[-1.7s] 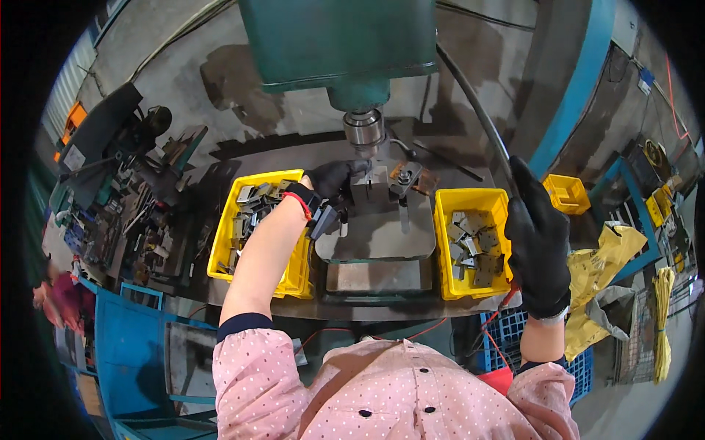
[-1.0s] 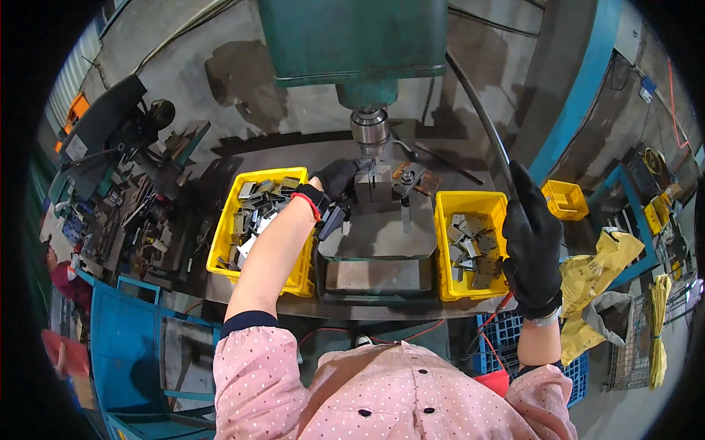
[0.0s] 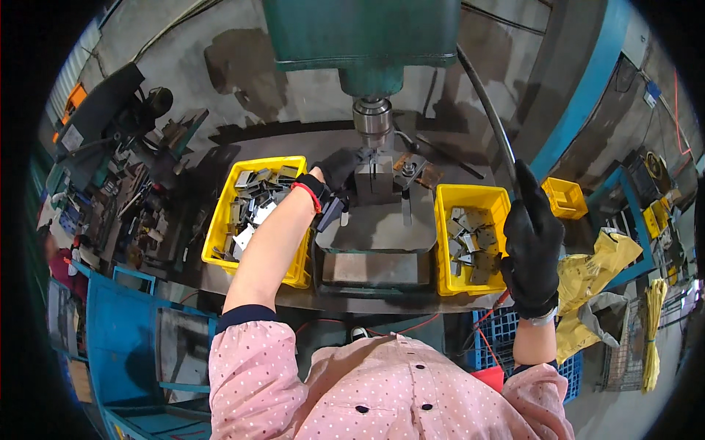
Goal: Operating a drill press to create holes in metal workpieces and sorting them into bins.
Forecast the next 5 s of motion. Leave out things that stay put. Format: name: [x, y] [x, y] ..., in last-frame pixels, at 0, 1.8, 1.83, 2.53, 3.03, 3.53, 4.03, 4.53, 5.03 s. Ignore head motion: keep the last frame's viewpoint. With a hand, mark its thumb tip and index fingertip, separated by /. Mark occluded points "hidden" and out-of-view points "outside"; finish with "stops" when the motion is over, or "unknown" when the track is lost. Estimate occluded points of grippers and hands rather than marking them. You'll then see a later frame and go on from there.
steel drill press feed lever with black knob: [496, 124] [478, 138] [477, 138] [476, 140] [472, 127] [476, 128] [475, 130] [502, 130] [496, 127]
folded gray metal hinge plate: hidden [251, 232] [251, 232] [248, 234] [254, 230] [242, 228] [228, 229] [214, 238] [226, 258]
left hand: [370, 158]/[377, 162] [344, 150]/[351, 145] [337, 148]/[346, 142] [246, 240]/[237, 228] [258, 242]/[249, 238] [254, 238]/[239, 226] [234, 233]/[230, 228] [217, 241]/[214, 241] [220, 264]/[217, 258]
right hand: [515, 208]/[517, 190] [488, 209]/[491, 182] [487, 209]/[491, 183] [480, 208]/[484, 184] [479, 205]/[483, 179] [480, 208]/[491, 179] [482, 212]/[494, 178] [532, 206]/[524, 168] [444, 189]/[440, 173]

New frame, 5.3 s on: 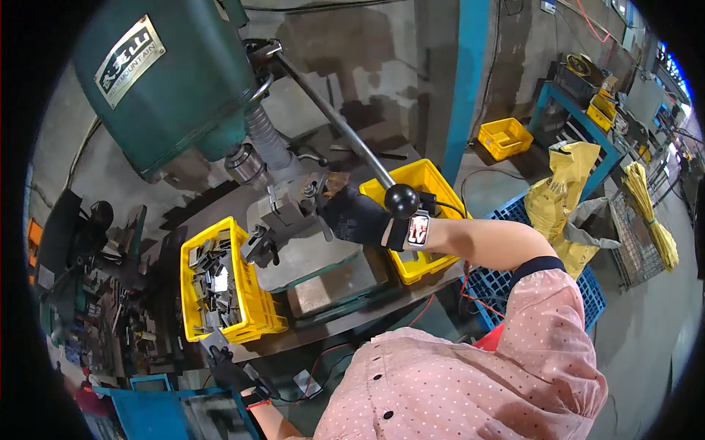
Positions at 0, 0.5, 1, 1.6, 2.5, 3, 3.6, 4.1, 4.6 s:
steel drill press feed lever with black knob: [342, 126] [342, 126] [342, 126] [342, 126] [342, 126] [342, 126] [342, 126] [334, 115] [319, 123]
folded gray metal hinge plate: [272, 201] [272, 201] [272, 201] [271, 201] [278, 199] [273, 200] [356, 178] hidden hidden
folded gray metal hinge plate: [215, 341] [221, 340] [227, 352] [233, 336] [278, 304] [274, 299] [279, 274] [275, 218] [279, 219]
left hand: [213, 346]/[208, 342] [218, 343]/[216, 341] [223, 352]/[223, 348] [239, 345]/[241, 345] [275, 316]/[280, 313] [274, 311]/[278, 306] [279, 288]/[279, 296] [287, 234]/[284, 239] [291, 232]/[287, 239]
right hand: [345, 211]/[333, 202] [352, 198]/[338, 192] [328, 191]/[320, 183] [273, 183]/[279, 186] [279, 188]/[281, 190] [276, 178]/[279, 189] [360, 157]/[344, 146] [388, 173]/[363, 153] [399, 187]/[362, 178]

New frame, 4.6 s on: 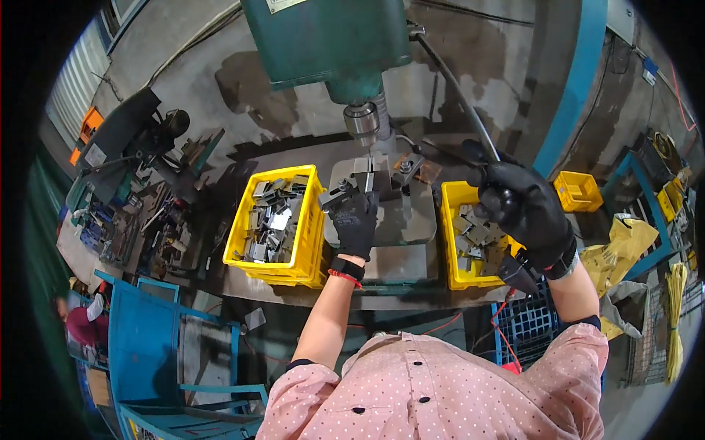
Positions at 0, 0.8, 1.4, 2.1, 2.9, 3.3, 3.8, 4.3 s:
steel drill press feed lever with black knob: [466, 108] [472, 116] [470, 117] [470, 116] [462, 112] [454, 115] stops
folded gray metal hinge plate: [369, 181] [368, 181] [364, 182] [368, 180] [371, 174] stops
left hand: [374, 198]/[366, 203] [368, 197]/[363, 200] [367, 199]/[361, 202] [369, 194]/[363, 200] [372, 187]/[366, 191] [372, 184]/[364, 190] [372, 184]/[349, 153] [373, 187]/[354, 158]
right hand: [510, 186]/[480, 167] [504, 179]/[475, 158] [495, 179]/[473, 162] [493, 193]/[475, 175] [479, 198]/[468, 182] [468, 179]/[459, 176] [463, 186]/[465, 168] [460, 186]/[465, 165]

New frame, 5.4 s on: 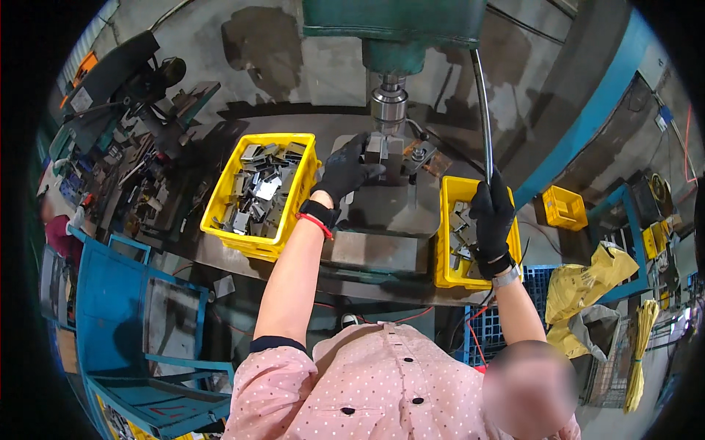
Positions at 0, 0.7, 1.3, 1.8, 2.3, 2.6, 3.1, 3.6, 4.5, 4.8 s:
steel drill press feed lever with black knob: [486, 126] [492, 129] [516, 123] [519, 122] [518, 114] [514, 111] [502, 116] [489, 122] [482, 124] [481, 123]
left hand: [380, 169]/[366, 134] [380, 169]/[369, 134] [376, 168]/[363, 134] [369, 160]/[366, 139] [369, 137]/[371, 150] [376, 141]/[378, 152] [385, 135]/[396, 144] [371, 142]/[374, 141] [374, 133]/[383, 143] [374, 137]/[381, 146]
right hand: [480, 188]/[489, 167] [487, 200]/[505, 169] [520, 192]/[536, 157] [517, 194]/[536, 153] [531, 192]/[542, 147] [528, 196]/[537, 154] [511, 202]/[519, 163] [492, 198]/[501, 168] [478, 196]/[486, 170] [477, 195]/[486, 170]

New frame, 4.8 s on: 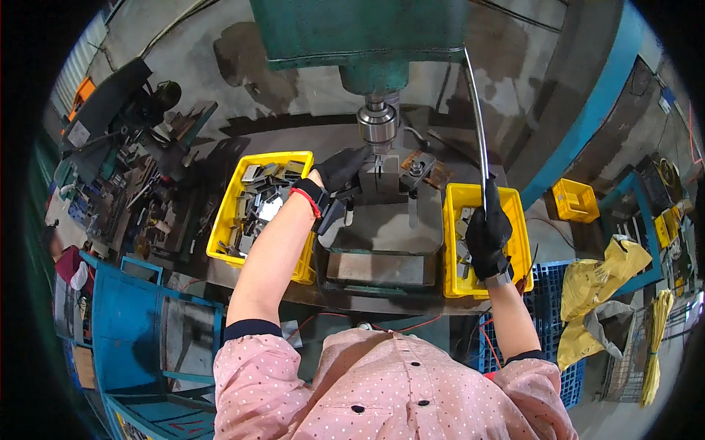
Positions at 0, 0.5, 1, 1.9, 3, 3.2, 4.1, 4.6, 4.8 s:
steel drill press feed lever with black knob: [480, 130] [478, 117] [482, 121] [504, 118] [501, 113] [503, 115] [504, 126] stops
folded gray metal hinge plate: [378, 167] [374, 163] [377, 165] [377, 163] [349, 144] [341, 139] [373, 168] stops
left hand: [369, 153]/[379, 161] [369, 151]/[380, 159] [382, 149]/[391, 163] [370, 166]/[386, 150] [360, 145]/[374, 136] [335, 139]/[350, 128] [374, 212]/[374, 183] [378, 206]/[378, 183] [379, 206]/[379, 182]
right hand: [481, 208]/[488, 182] [480, 211]/[491, 182] [481, 216]/[497, 183] [522, 223]/[531, 176] [522, 226]/[533, 177] [523, 226]/[533, 177] [514, 222]/[521, 176] [509, 223]/[526, 172] [503, 220]/[526, 171]

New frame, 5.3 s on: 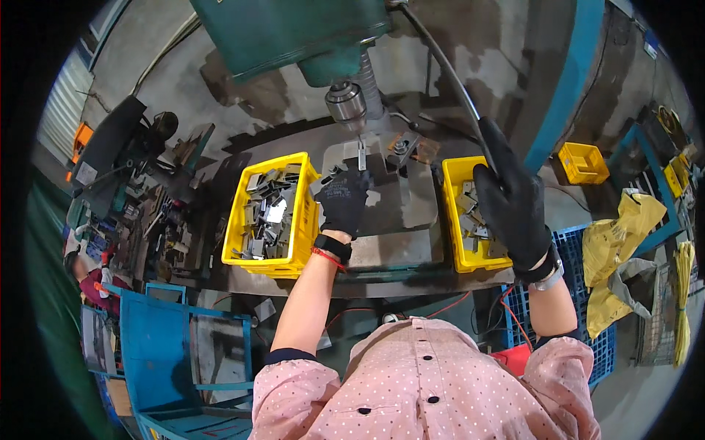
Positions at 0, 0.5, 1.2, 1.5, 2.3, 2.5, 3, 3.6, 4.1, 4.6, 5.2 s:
steel drill press feed lever with black knob: [457, 84] [449, 83] [444, 82] [442, 83] [445, 86] [446, 85] [449, 90] [452, 89] [457, 79] [456, 72] [463, 78]
left hand: [366, 176]/[359, 175] [366, 167]/[358, 169] [369, 171]/[347, 141] [365, 169]/[345, 142] [361, 169]/[347, 141] [360, 167]/[346, 140] [363, 165]/[351, 137] [363, 163]/[353, 138] [360, 161]/[354, 138] [348, 144]/[358, 150] [356, 151]/[363, 151]
right hand: [484, 174]/[486, 124] [474, 178]/[480, 135] [470, 175]/[473, 140] [470, 175]/[467, 143] [468, 174]/[468, 145] [467, 173]/[469, 144] [470, 174]/[474, 140] [478, 177]/[477, 140] [497, 166]/[496, 117] [501, 155]/[496, 109] [508, 164]/[499, 113]

